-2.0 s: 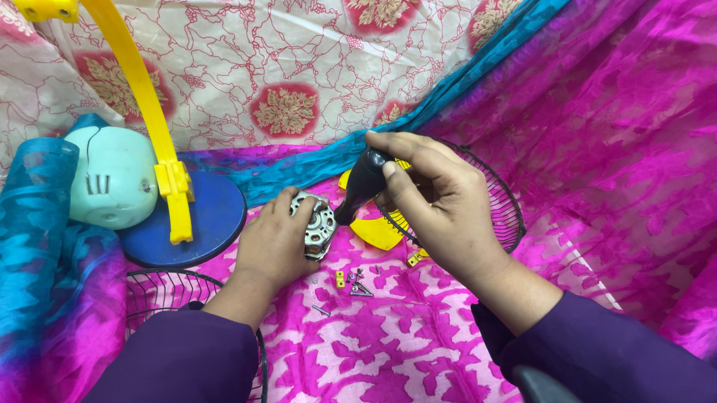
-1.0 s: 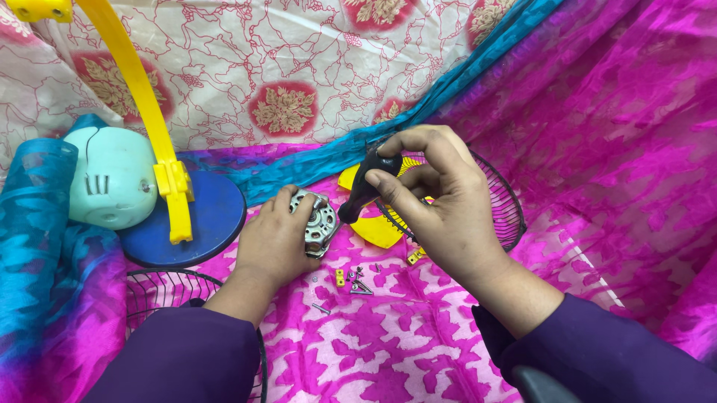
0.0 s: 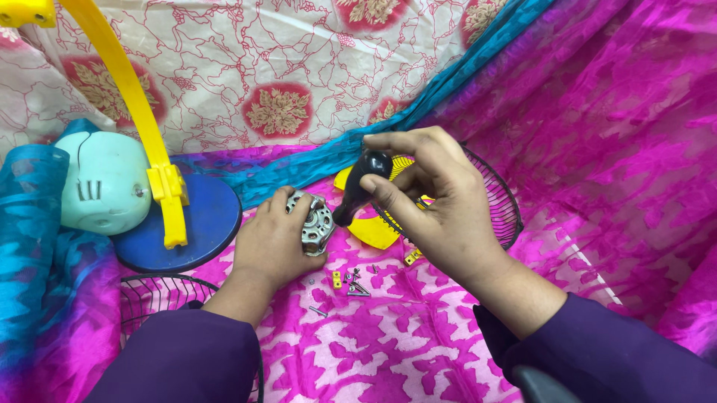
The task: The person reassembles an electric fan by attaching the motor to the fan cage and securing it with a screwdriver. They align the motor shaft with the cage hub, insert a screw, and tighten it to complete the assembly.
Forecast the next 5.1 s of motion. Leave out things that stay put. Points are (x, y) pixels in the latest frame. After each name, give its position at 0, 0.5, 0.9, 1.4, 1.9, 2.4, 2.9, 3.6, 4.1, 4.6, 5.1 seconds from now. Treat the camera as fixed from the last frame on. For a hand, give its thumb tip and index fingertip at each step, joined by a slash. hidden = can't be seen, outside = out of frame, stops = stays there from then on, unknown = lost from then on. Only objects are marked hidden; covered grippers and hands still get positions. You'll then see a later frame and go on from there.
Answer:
black-handled screwdriver: (355, 196) (357, 199) (357, 197) (360, 198) (384, 206) (406, 292) (436, 258) (427, 255) (403, 269) stops
small yellow plastic clip: (336, 279) (336, 279) (336, 279) (336, 279) (336, 279) (336, 279) (336, 279) (336, 279) (336, 279) (344, 281) (376, 278)
left hand: (321, 259)/(310, 199) (322, 261)/(312, 198) (323, 259)/(311, 200) (324, 259)/(312, 199) (331, 255)/(312, 198) (327, 254)/(311, 195) (329, 246)/(313, 194) (330, 253)/(310, 200) (324, 253)/(308, 199) (319, 270)/(307, 210) (319, 267)/(305, 211)
right hand: (369, 183)/(373, 144) (367, 180)/(374, 153) (369, 181)/(377, 148) (371, 176)/(373, 151) (422, 168)/(435, 164) (430, 315)/(429, 320) (444, 298)/(429, 271) (439, 312)/(423, 272) (341, 329)/(344, 272) (337, 335)/(327, 285) (383, 320)/(367, 297)

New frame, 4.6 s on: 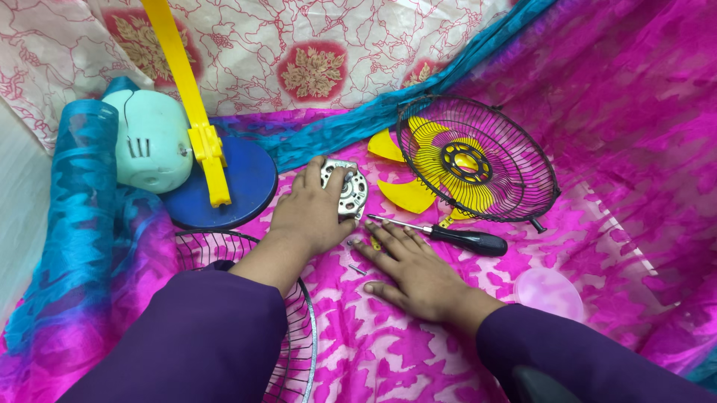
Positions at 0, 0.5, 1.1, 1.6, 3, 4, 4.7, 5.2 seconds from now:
silver metal fan motor: (343, 191) (340, 188) (338, 182) (338, 182) (340, 184) (377, 186) (389, 178) (374, 169)
black wire fan cage with ring hub: (469, 161) (469, 161) (469, 161) (469, 161) (477, 154) (443, 118) (395, 138) (376, 157)
small yellow plastic clip: (375, 242) (407, 240) (445, 239) hidden hidden (436, 242) hidden hidden
left hand: (352, 228)/(340, 169) (352, 225)/(338, 170) (426, 269)/(397, 194) (424, 316)/(387, 254) (350, 196)/(339, 172) (368, 175)/(364, 163) (398, 195)/(377, 160) (387, 194)/(349, 149)
right hand: (369, 290)/(360, 243) (414, 279)/(399, 256) (446, 248)/(430, 227) (406, 267)/(401, 227) (451, 192)/(444, 192) (484, 195)/(457, 190) (469, 199)/(435, 202) (452, 210)/(416, 222)

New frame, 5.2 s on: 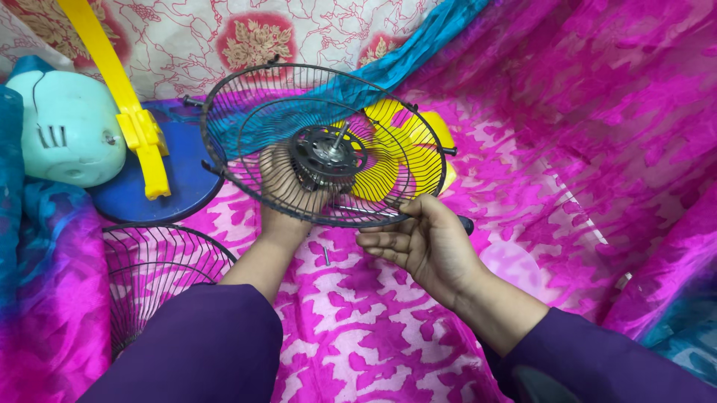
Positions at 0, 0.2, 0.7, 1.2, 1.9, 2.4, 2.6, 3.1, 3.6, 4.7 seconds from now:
black wire fan cage with ring hub: (327, 149) (330, 149) (324, 144) (338, 150) (338, 150) (333, 149) (327, 150) (327, 147) (316, 150) (337, 163)
small yellow plastic clip: hidden hidden hidden hidden (444, 210) hidden hidden hidden (419, 218) (419, 218)
left hand: (345, 186)/(300, 139) (331, 186)/(282, 140) (346, 224)/(292, 179) (382, 281)/(356, 234) (407, 253)/(344, 210) (324, 189)/(324, 178) (303, 185)/(313, 180) (303, 184)/(306, 178) (265, 184)/(281, 179) (281, 207)/(307, 198)
right hand: (410, 202)/(374, 216) (401, 200)/(367, 215) (396, 197)/(361, 220) (400, 243)/(387, 222) (444, 216)/(439, 199) (432, 225)/(426, 210) (429, 218)/(428, 205) (408, 221)/(410, 214) (468, 157)/(473, 140) (337, 150)/(334, 143)

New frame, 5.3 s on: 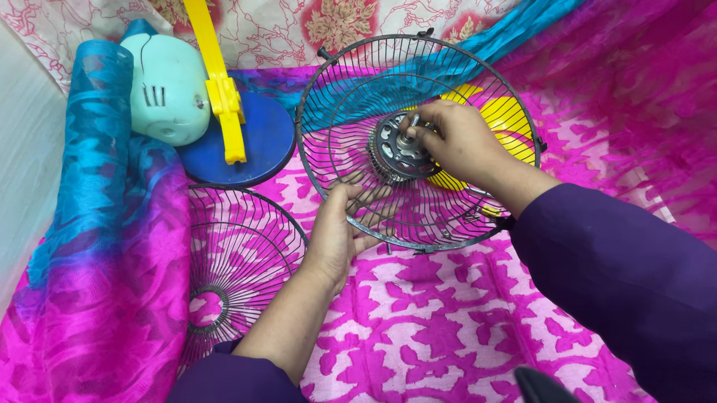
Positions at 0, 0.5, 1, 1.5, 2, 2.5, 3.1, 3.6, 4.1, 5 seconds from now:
left hand: (351, 184)/(370, 180) (353, 180)/(363, 181) (348, 179)/(358, 180) (359, 175)/(367, 172) (357, 178)/(364, 174) (366, 182)/(372, 177) (366, 178)/(369, 172) (361, 176)/(364, 171) (342, 176)/(349, 172) (344, 179)/(355, 178)
right hand: (413, 134)/(408, 125) (407, 136)/(399, 128) (408, 136)/(401, 123) (406, 139)/(412, 128) (408, 141)/(412, 131) (405, 137)/(418, 128) (408, 141)/(407, 128) (410, 143)/(400, 137) (402, 149)/(417, 139) (413, 140)/(414, 129)

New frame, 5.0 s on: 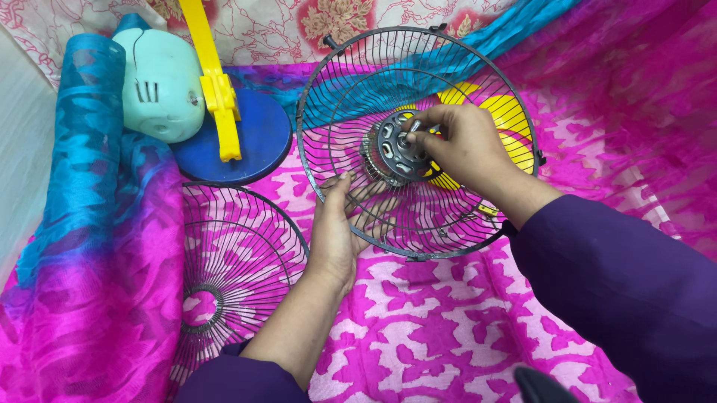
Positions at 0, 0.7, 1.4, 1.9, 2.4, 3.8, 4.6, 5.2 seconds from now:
black wire fan cage with ring hub: (410, 146) (392, 142) (401, 143) (399, 139) (384, 138) (382, 137) (386, 143) (403, 148)
left hand: (342, 177)/(353, 176) (330, 179)/(340, 178) (347, 179)/(349, 177) (337, 176)/(342, 171) (318, 179)/(326, 176) (326, 184)/(331, 176) (331, 191)/(337, 182) (342, 189)/(345, 187)
right hand: (412, 138)/(412, 126) (403, 135)/(408, 121) (402, 136)/(407, 125) (402, 136)/(407, 126) (406, 135)/(402, 126) (400, 148)/(404, 136) (402, 141)/(399, 130) (403, 139)/(405, 129)

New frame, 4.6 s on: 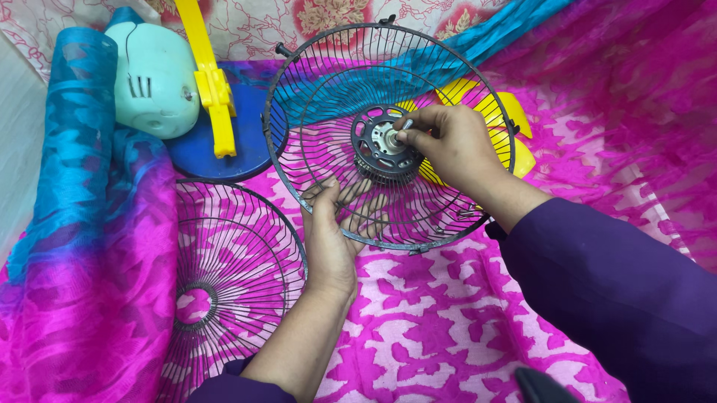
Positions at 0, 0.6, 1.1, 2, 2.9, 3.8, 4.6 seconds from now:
black wire fan cage with ring hub: (388, 138) (404, 143) (410, 137) (411, 144) (412, 145) (398, 146) (401, 144)
left hand: (331, 186)/(337, 177) (342, 184)/(345, 182) (341, 158)/(351, 158) (318, 137)/(345, 147) (421, 188)/(392, 103) (396, 191)/(394, 102) (396, 191)/(395, 100)

